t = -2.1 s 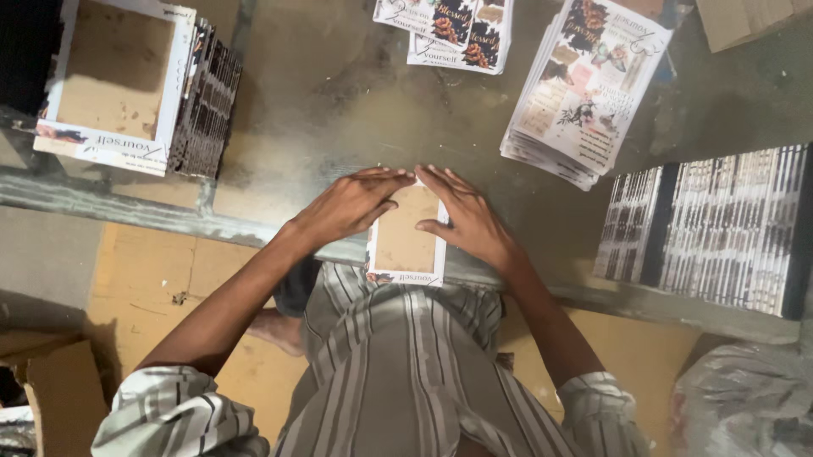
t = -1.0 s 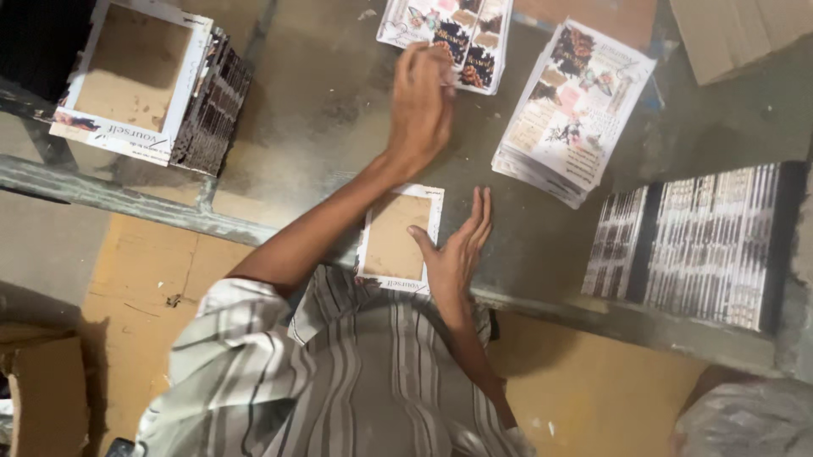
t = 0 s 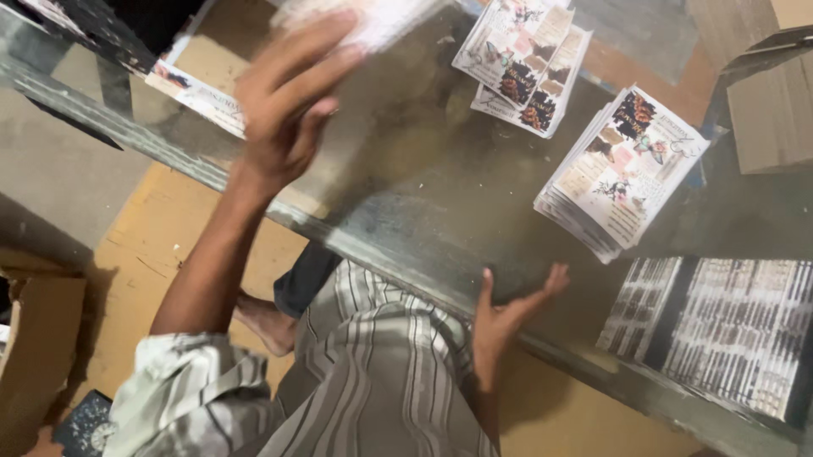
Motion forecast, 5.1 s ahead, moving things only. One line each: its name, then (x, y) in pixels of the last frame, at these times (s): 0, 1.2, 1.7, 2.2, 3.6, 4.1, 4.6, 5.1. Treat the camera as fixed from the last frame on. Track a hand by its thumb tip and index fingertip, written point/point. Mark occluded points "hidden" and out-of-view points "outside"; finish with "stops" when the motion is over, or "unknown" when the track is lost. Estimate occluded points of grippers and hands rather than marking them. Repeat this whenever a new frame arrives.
cardboard cover with butterfly-print paper: (356, 15) (229, 60) stops
cardboard cover with butterfly-print paper: (628, 168) (628, 168) (628, 168) (612, 167) (689, 191) (582, 306) (474, 298) (442, 235)
left hand: (343, 114)/(359, 65) (343, 201)/(346, 198) (342, 199)/(345, 198) (342, 198)/(344, 197) (533, 234)/(542, 176) (500, 259)/(553, 187) (443, 271)/(469, 264) (427, 201)/(449, 195)
right hand: (485, 273)/(555, 267) (536, 184)/(548, 171) (543, 184)/(548, 180) (566, 186)/(575, 181) (722, 241)/(691, 238) (687, 323)/(646, 302) (574, 262)/(557, 257) (490, 228)/(504, 213)

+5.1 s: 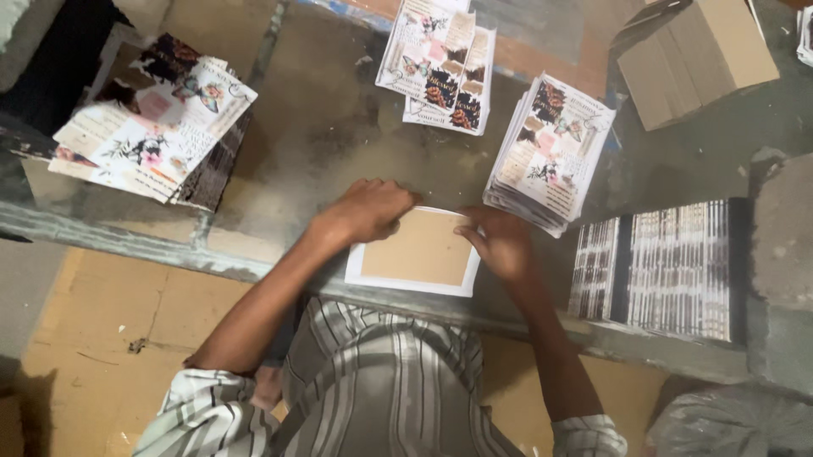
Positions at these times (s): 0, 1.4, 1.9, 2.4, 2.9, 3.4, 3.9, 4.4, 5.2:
cardboard cover with butterfly-print paper: (414, 249) (421, 237) (417, 242) (423, 238) (438, 242) (433, 272) (433, 243) (433, 237) (424, 246)
left hand: (391, 221)/(410, 210) (403, 232)/(415, 218) (452, 250)/(438, 209) (386, 215)/(358, 181) (402, 237)/(400, 238) (415, 254)/(444, 201) (409, 223)/(425, 207) (408, 238)/(419, 215) (448, 267)/(435, 214)
right hand: (456, 230)/(465, 213) (420, 252)/(428, 211) (436, 265)/(472, 224) (422, 262)/(472, 221) (426, 272)/(504, 241) (448, 285)/(451, 265) (454, 238)/(458, 213) (460, 242)/(448, 223) (445, 261)/(471, 224)

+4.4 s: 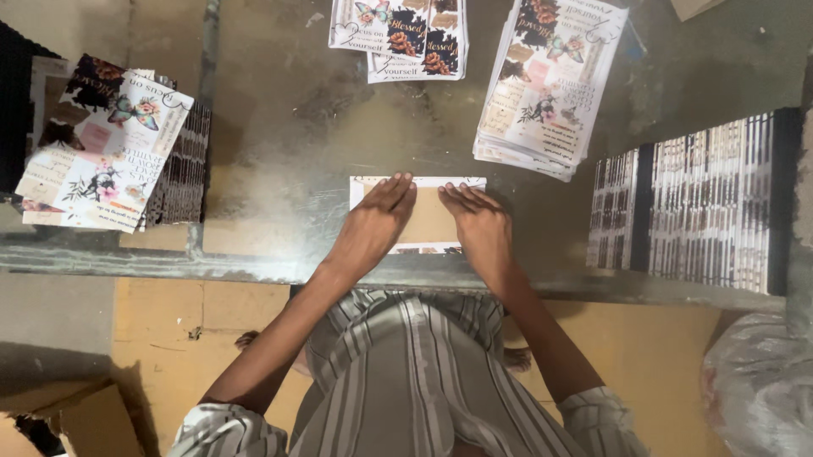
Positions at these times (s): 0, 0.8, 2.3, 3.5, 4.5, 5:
cardboard cover with butterfly-print paper: (419, 215) (410, 224) (416, 229) (402, 239) (394, 247) (390, 244)
left hand: (398, 215)/(409, 187) (442, 244)/(423, 187) (376, 163)/(395, 172) (387, 211)/(394, 169) (419, 132)/(425, 112) (409, 71)/(415, 45)
right hand: (459, 210)/(444, 191) (444, 233)/(471, 188) (460, 166)/(444, 170) (425, 187)/(427, 181) (399, 221)/(405, 197) (396, 222)/(446, 171)

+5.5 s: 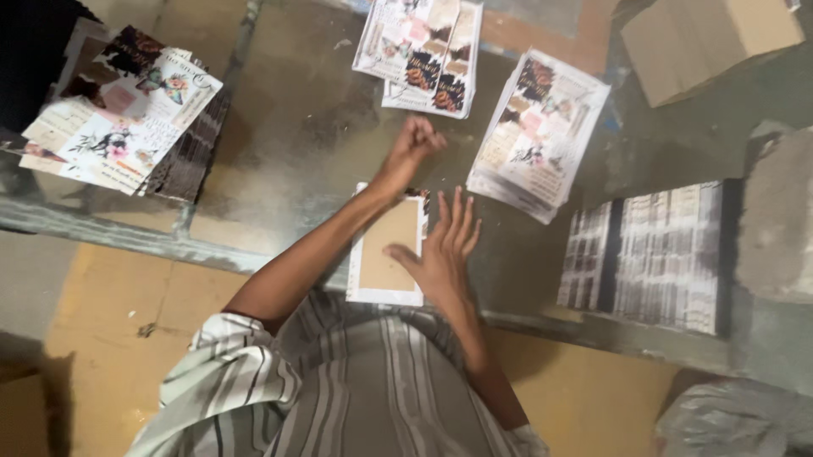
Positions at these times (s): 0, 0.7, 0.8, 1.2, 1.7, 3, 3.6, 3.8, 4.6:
cardboard cover with butterfly-print paper: (389, 246) (447, 174) (453, 234) (425, 242) (417, 243) (408, 250) (406, 256) (404, 255) (400, 265)
left hand: (440, 156)/(437, 139) (389, 222)/(389, 226) (396, 262)/(404, 251) (395, 193)/(414, 206) (393, 192)/(406, 201) (371, 207)/(385, 196) (379, 233)/(403, 209) (378, 239)/(403, 215) (439, 195)/(447, 178)
right hand: (386, 251)/(447, 195) (462, 235)/(505, 210) (475, 226)/(490, 204) (483, 210)/(461, 217) (457, 214)/(451, 212) (437, 220)/(442, 203) (414, 245)/(420, 198) (411, 246)/(409, 207) (407, 246)/(427, 223)

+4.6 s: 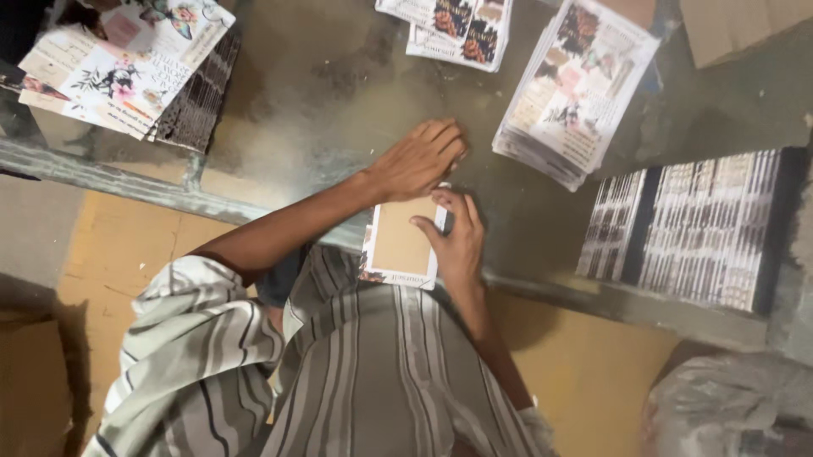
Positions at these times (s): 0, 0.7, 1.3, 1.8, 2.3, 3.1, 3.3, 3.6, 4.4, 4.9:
cardboard cover with butterfly-print paper: (404, 236) (397, 238) (391, 88) (135, 34) (116, 44) stops
cardboard cover with butterfly-print paper: (579, 88) (579, 88) (579, 88) (579, 88) (579, 88) (602, 52) (608, 75) (488, 175) (411, 187) (409, 186)
left hand: (449, 165)/(459, 147) (462, 154)/(473, 132) (353, 81)/(363, 71) (79, 76)/outside (167, 97)/(109, 67) (147, 182)/(192, 168) (194, 167)/(239, 152) (390, 88)/outside (380, 161)/(409, 142) (390, 162)/(403, 139)
right hand: (412, 216)/(435, 194) (400, 233)/(494, 194) (447, 231)/(521, 201) (454, 230)/(508, 196) (510, 183)/(550, 152) (577, 104)/(582, 96) (666, 121)/(654, 118) (610, 147)/(595, 145) (460, 162)/(464, 144) (459, 169)/(451, 156)

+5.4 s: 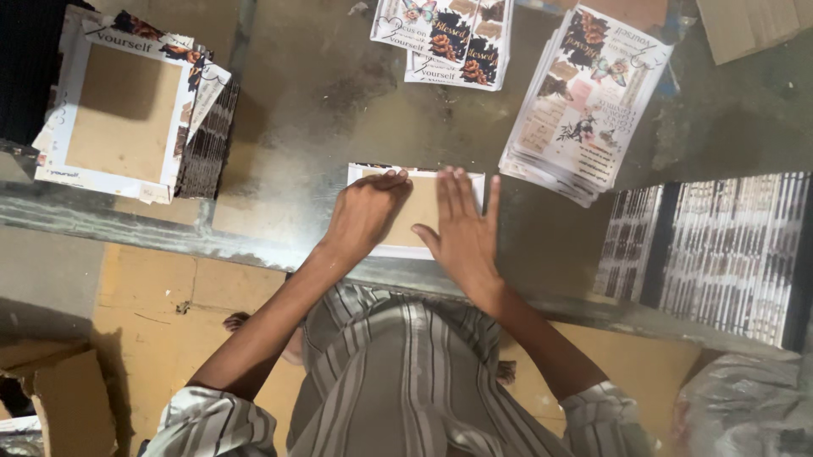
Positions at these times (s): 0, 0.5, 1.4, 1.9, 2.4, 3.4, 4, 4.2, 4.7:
cardboard cover with butterfly-print paper: (415, 212) (406, 220) (401, 225) (401, 271) (417, 246) (417, 227) (416, 226) (416, 229) (409, 233)
left hand: (395, 198)/(403, 184) (435, 244)/(414, 182) (378, 203)/(357, 211) (376, 249)/(386, 162) (372, 235)/(398, 212) (397, 217)/(405, 204) (397, 214)/(407, 206) (403, 214)/(404, 208) (467, 258)/(457, 201)
right hand: (414, 225)/(448, 173) (441, 233)/(483, 183) (402, 243)/(499, 216) (438, 274)/(448, 259) (466, 238)/(475, 214) (424, 232)/(428, 191) (416, 235)/(422, 191) (418, 242)/(448, 195) (444, 254)/(487, 206)

